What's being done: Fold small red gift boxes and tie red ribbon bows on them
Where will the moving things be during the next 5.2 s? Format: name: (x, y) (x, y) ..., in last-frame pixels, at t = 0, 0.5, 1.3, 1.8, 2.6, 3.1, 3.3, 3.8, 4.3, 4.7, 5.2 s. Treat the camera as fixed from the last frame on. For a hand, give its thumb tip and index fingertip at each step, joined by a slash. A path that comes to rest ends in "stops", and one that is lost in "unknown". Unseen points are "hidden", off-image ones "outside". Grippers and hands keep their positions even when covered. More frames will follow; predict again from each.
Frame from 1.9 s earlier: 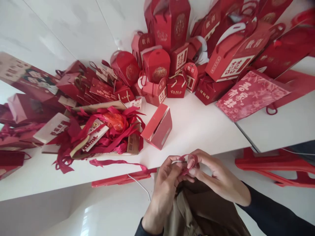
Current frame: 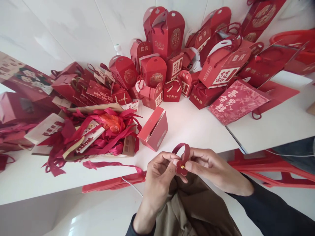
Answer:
small red tapered gift box: (154, 129) (154, 129) (154, 129) (159, 135) (155, 140) (156, 138) (160, 142) (164, 147) (162, 146) (161, 147) (161, 148)
red handle strap with gold stud: (182, 157) (183, 152) (191, 143) (187, 131) (158, 125) (156, 123) (160, 128) (164, 141) (174, 151) (178, 155) (180, 159)
left hand: (179, 159)/(180, 161) (179, 157)/(178, 161) (155, 146)/(140, 138) (147, 138)/(154, 132) (150, 134)/(151, 131) (155, 134)/(153, 130) (161, 137)/(157, 135) (169, 149)/(165, 148) (172, 157)/(167, 157) (173, 163)/(170, 160) (174, 165)/(169, 160)
right hand: (185, 164)/(183, 171) (184, 161)/(183, 167) (188, 154)/(186, 155) (185, 141)/(180, 143) (164, 129)/(159, 130) (161, 128)/(161, 130) (164, 133)/(165, 136) (167, 134)/(159, 128) (172, 143)/(169, 146) (175, 147)/(171, 149) (174, 154)/(172, 155)

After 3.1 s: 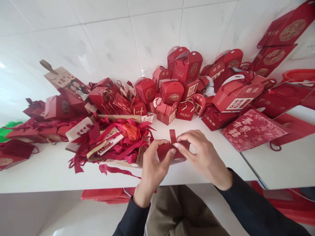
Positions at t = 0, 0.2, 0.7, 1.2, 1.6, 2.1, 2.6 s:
small red tapered gift box: (171, 152) (175, 156) (180, 162) stops
red handle strap with gold stud: (173, 137) (177, 143) (180, 156) (190, 168) (194, 173) (196, 176) (196, 184)
left hand: (171, 148)/(169, 144) (177, 151)/(172, 149) (184, 164)/(180, 163) (187, 174)/(183, 172) (189, 179)/(185, 176) (189, 181)/(185, 176) (188, 180)/(186, 169)
right hand: (177, 143)/(178, 144) (181, 148)/(181, 152) (184, 150)/(177, 143) (189, 160)/(186, 162) (190, 164)/(187, 165) (190, 171)/(188, 171) (193, 179)/(191, 178)

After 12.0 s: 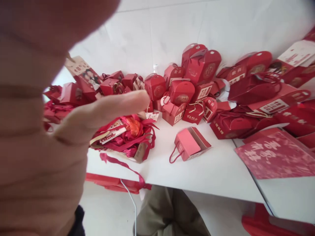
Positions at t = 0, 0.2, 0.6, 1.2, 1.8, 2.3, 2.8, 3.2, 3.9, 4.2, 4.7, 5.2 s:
small red gift box with cord handles: (191, 144) (191, 144) (191, 144) (191, 144) (191, 144) (191, 144) (193, 143) (186, 146) (182, 147) stops
red satin ribbon: hidden hidden hidden (120, 129) (203, 172) (251, 193) (232, 175) (234, 170) (208, 177) (218, 175) (223, 175) (225, 176)

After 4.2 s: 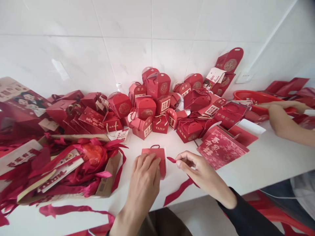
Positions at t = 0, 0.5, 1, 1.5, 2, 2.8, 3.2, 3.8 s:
red satin ribbon: (184, 184) (187, 183) (188, 183) (188, 181) (182, 190) (178, 191) (131, 157) (156, 157)
left hand: (154, 165)/(160, 160) (155, 157)/(161, 152) (158, 152)/(161, 152) (160, 151)/(162, 155) (145, 153)/(142, 148) (138, 156)/(137, 159) (94, 152)/(93, 156) unknown
right hand: (177, 160)/(177, 164) (176, 156)/(174, 159) (174, 154)/(173, 156) (171, 153)/(169, 153) (153, 149)/(152, 153) (144, 155)/(143, 156) (158, 160)/(155, 147) (172, 160)/(170, 169)

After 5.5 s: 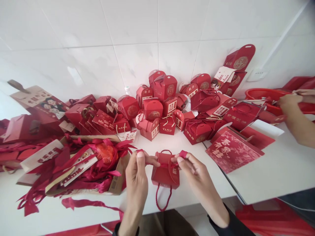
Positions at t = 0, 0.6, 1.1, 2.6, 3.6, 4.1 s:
small red gift box with cord handles: (165, 170) (169, 179) (170, 178) stops
red satin ribbon: (170, 159) (165, 160) (165, 161) (164, 166) (168, 171) (172, 167)
left hand: (142, 152)/(149, 158) (161, 152)/(162, 171) (163, 163)/(171, 160) (155, 174)/(157, 168) (144, 175)/(150, 177) (165, 158)/(161, 158)
right hand: (177, 157)/(175, 162) (168, 158)/(161, 153) (173, 156)/(165, 160) (181, 156)/(180, 159) (195, 155)/(195, 160) (180, 167)/(175, 162)

